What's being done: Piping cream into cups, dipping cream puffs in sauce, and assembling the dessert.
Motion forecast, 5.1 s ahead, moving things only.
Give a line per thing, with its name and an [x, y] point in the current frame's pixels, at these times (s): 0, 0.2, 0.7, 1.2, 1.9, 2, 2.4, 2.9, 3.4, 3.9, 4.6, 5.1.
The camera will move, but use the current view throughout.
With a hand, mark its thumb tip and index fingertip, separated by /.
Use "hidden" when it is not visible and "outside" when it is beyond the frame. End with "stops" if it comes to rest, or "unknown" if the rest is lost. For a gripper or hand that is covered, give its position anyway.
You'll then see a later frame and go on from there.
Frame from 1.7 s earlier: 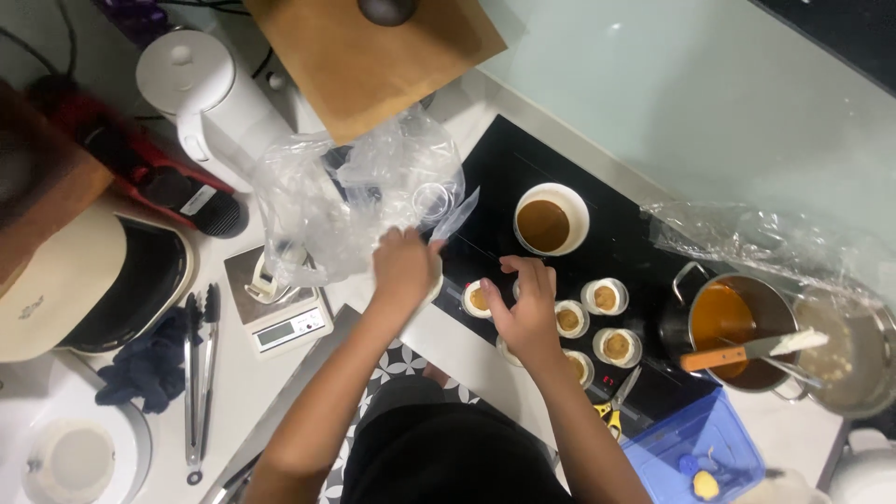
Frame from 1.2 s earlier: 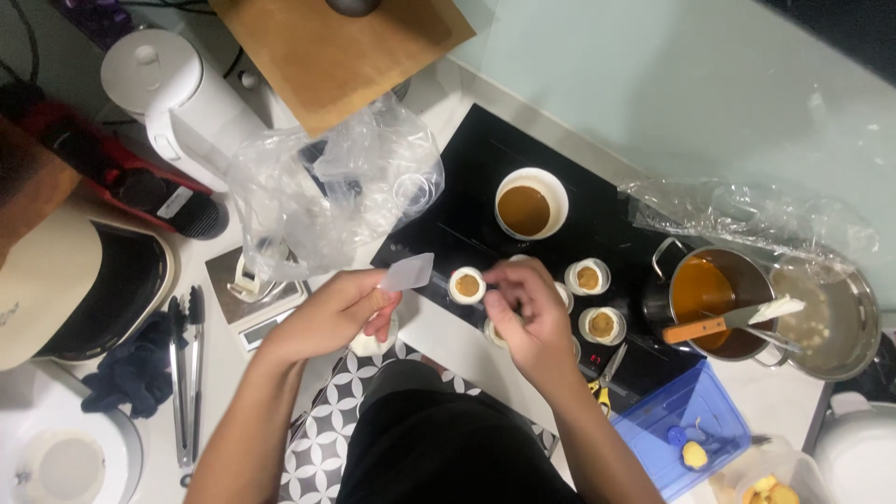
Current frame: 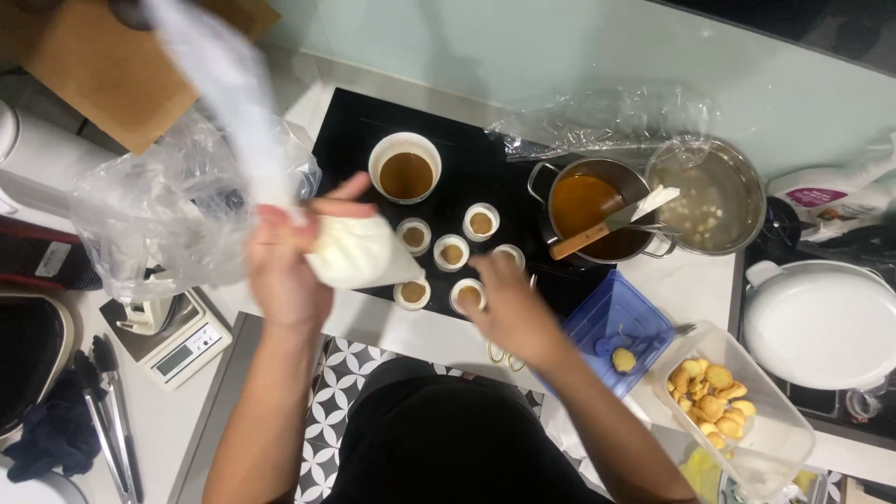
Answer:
piping bag of white cream: [343, 246] [306, 246] [304, 286] [314, 280] [322, 298] [322, 299] [320, 306] [319, 301] [322, 305] [301, 336] [320, 406] [306, 387]
small dessert cup: [468, 297] [467, 297] [473, 297] [505, 332] [527, 337] [528, 337] [516, 341] [507, 341] [498, 349] [503, 345] [497, 353] [494, 344]
left hand: [306, 210]/[338, 204] [174, 207]/[248, 252] [86, 245]/[217, 305] [85, 216]/[204, 304] [71, 192]/[194, 306] [72, 191]/[196, 307] [78, 189]/[191, 297] [96, 164]/[199, 296] [98, 156]/[200, 291] [42, 174]/[162, 330] outside/[116, 432] outside/[126, 408]
right hand: [460, 304]/[479, 256] [456, 328]/[474, 272] [446, 328]/[493, 263] [469, 351]/[546, 295] [488, 384]/[550, 290] [493, 387]/[545, 287] [518, 402]/[517, 287] [565, 353]/[511, 279] [555, 356]/[494, 287] [561, 319]/[485, 297] [548, 330]/[474, 295] [544, 337]/[475, 289]

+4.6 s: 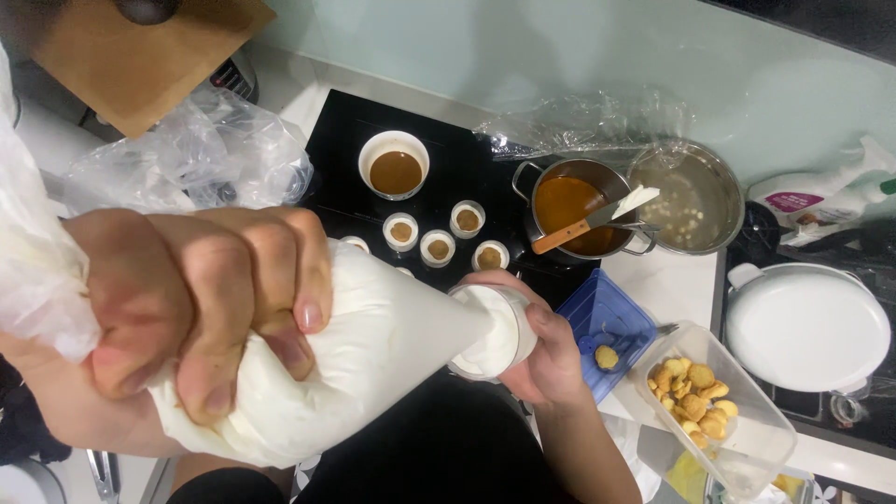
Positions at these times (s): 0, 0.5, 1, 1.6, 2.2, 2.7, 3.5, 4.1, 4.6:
piping bag of white cream: [315, 357] [303, 336] [327, 279] [282, 276] [340, 270] [369, 267] [374, 278] [345, 284] [343, 299]
small dessert cup: [487, 330] [485, 323] [455, 316] [453, 307] stops
small dessert cup: [490, 258] [490, 258] [490, 258] [485, 262] [479, 304] [486, 309] [488, 315] [480, 310] [480, 296]
left hand: [5, 258]/[118, 371] [13, 264]/[129, 347] [295, 238]/[312, 277] [101, 247]/[220, 283] [64, 209]/[210, 272] [87, 165]/[226, 257] [89, 136]/[219, 249] [47, 175]/[188, 265] [31, 191]/[181, 284]
right hand: [537, 309]/[467, 279] [533, 315]/[467, 273] [447, 339]/[459, 297] [468, 281]/[500, 240] [443, 329]/[510, 262] [461, 356]/[516, 264] [524, 351]/[500, 256] [512, 352]/[490, 253] [527, 317]/[503, 254]

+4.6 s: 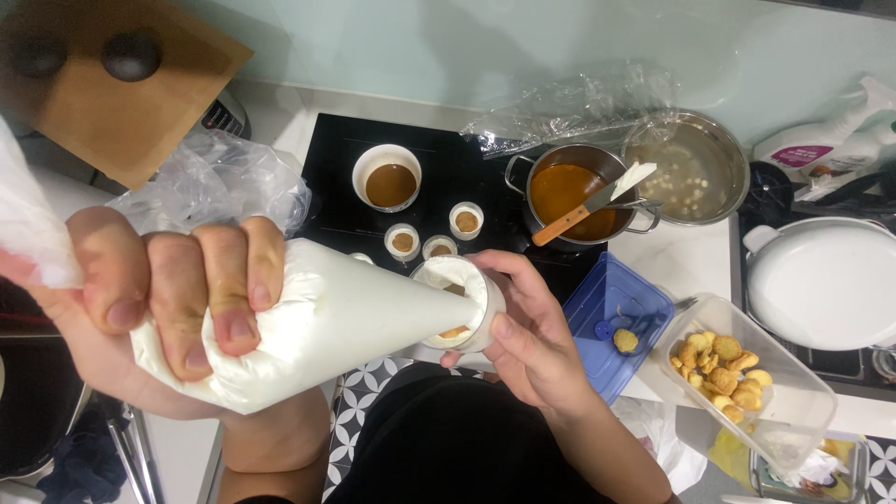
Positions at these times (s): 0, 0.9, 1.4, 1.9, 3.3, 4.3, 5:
piping bag of white cream: [283, 322] [272, 326] [265, 358] [220, 333] [311, 308] stops
wooden-handled icing spatula: [594, 204] [594, 204] [594, 204] [594, 204] [627, 206] [504, 300] [510, 301]
small dessert cup: [455, 302] [459, 330] [457, 327] [455, 325] [708, 349] [571, 293] [580, 304]
left hand: [3, 256]/[136, 325] outside/[116, 309] outside/[90, 340] outside/[31, 341] [602, 233]/[596, 228] [452, 354]/[481, 303] [457, 354]/[482, 306]
right hand: [499, 318]/[475, 257] [511, 290]/[450, 285] [510, 294]/[453, 285] [513, 295]/[457, 281] [632, 359]/[687, 313] [534, 320]/[580, 250] [535, 325]/[599, 262]

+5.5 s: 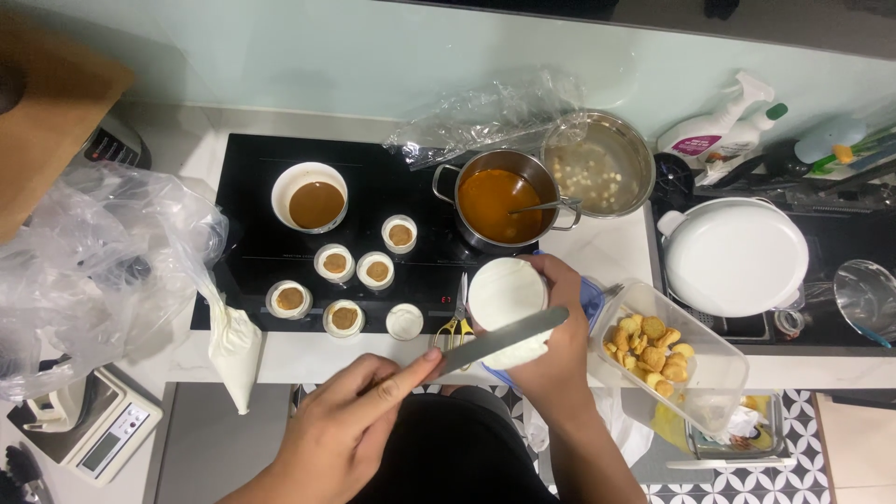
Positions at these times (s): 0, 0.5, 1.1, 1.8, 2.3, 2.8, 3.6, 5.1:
wooden-handled icing spatula: [462, 356] [443, 327] [407, 350] [273, 321] [330, 330] [358, 339] [357, 390] [353, 376]
small dessert cup: [405, 322] [405, 322] [405, 322] [405, 322] [406, 317] [457, 300] [476, 305] [457, 311]
small dessert cup: [507, 297] [499, 307] [489, 296] [424, 276] stops
left hand: [394, 403]/[432, 349] [400, 386]/[419, 331] [385, 411]/[405, 360] [300, 364]/[313, 329] [349, 372]/[357, 333] [367, 361]/[382, 320] [355, 398]/[370, 359] [343, 400]/[367, 356]
right hand: [469, 318]/[522, 259] [468, 323]/[516, 267] [468, 332]/[498, 262] [447, 311]/[454, 275] [395, 346]/[406, 295] [442, 347]/[445, 265] [431, 339]/[478, 267] [437, 344]/[465, 264]

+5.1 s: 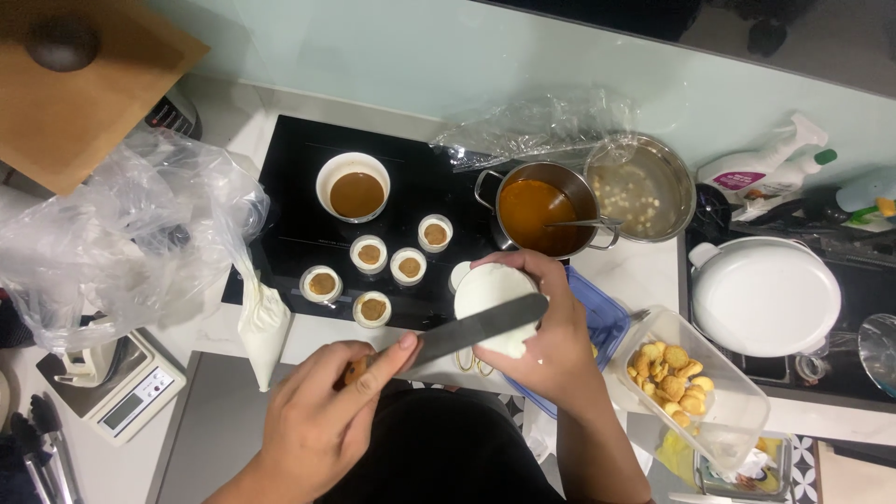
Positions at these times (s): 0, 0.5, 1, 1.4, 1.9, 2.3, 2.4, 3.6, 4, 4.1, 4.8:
wooden-handled icing spatula: [440, 343] [409, 315] [436, 329] [400, 352] [343, 338] [345, 346] [345, 346] [386, 331] [383, 346] [389, 333] [395, 325]
small dessert cup: [497, 305] [499, 286] [492, 296] [508, 275] [485, 303] [486, 308] [486, 310] [515, 300] [522, 292] [518, 297] [514, 269]
left hand: [376, 379]/[407, 338] [384, 379]/[395, 324] [387, 368]/[410, 323] [367, 393]/[388, 358] [315, 347]/[311, 354] [309, 351]/[295, 364] [310, 351]/[296, 362] [340, 362]/[358, 314] [342, 369]/[357, 340] [352, 358]/[367, 327] [378, 357]/[394, 363]
right hand: [472, 336]/[510, 260] [479, 319]/[512, 241] [479, 335]/[503, 254] [481, 313]/[525, 234] [469, 353]/[481, 262] [470, 353]/[479, 267] [471, 355]/[478, 269] [479, 342]/[511, 265] [489, 322]/[528, 250] [481, 334]/[515, 257] [479, 318]/[517, 238]

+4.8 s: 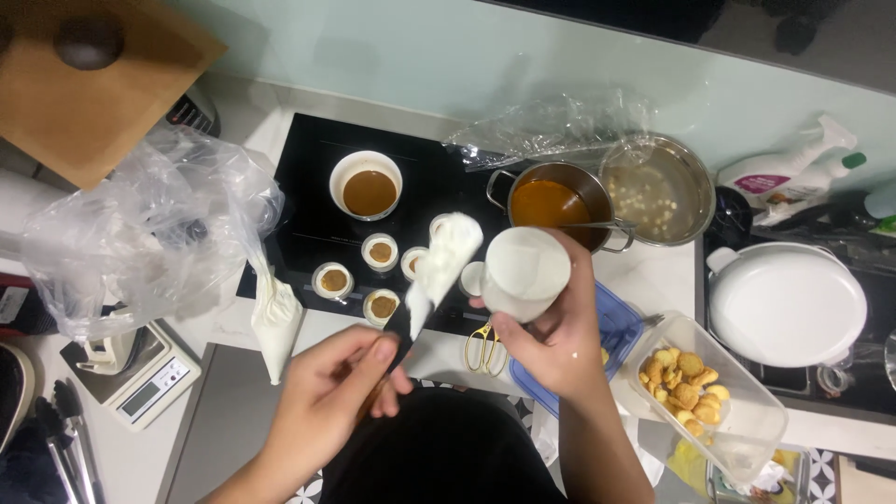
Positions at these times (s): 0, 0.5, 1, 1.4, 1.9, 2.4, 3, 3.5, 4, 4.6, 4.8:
wooden-handled icing spatula: [406, 322] [348, 303] [318, 320] [325, 317] [384, 289] [283, 352] [267, 320] [318, 310] [432, 314] [416, 334] [390, 341]
small dessert cup: [526, 270] [441, 293] [428, 305] [428, 305] [428, 305] [428, 305] [428, 305] [443, 287] [491, 307] [525, 280] [528, 287]
small dessert cup: [381, 307] [381, 307] [381, 307] [377, 304] [443, 284] [460, 247] [377, 300] stops
left hand: [389, 353]/[404, 360] [343, 321]/[361, 331] [309, 329]/[329, 337] [314, 348]/[334, 335] [345, 331]/[352, 291] [249, 394]/[283, 326] [259, 358]/[256, 326] [295, 354]/[296, 313] [373, 353]/[408, 309] [393, 388]/[411, 346] [356, 361]/[365, 342]
right hand: [490, 319]/[531, 238] [439, 318]/[458, 266] [417, 330]/[437, 288] [375, 329]/[382, 282] [420, 322]/[443, 239] [441, 294]/[456, 227] [399, 331]/[410, 272] [432, 313]/[451, 267] [459, 344]/[517, 259] [491, 315]/[545, 241] [492, 319]/[542, 240]

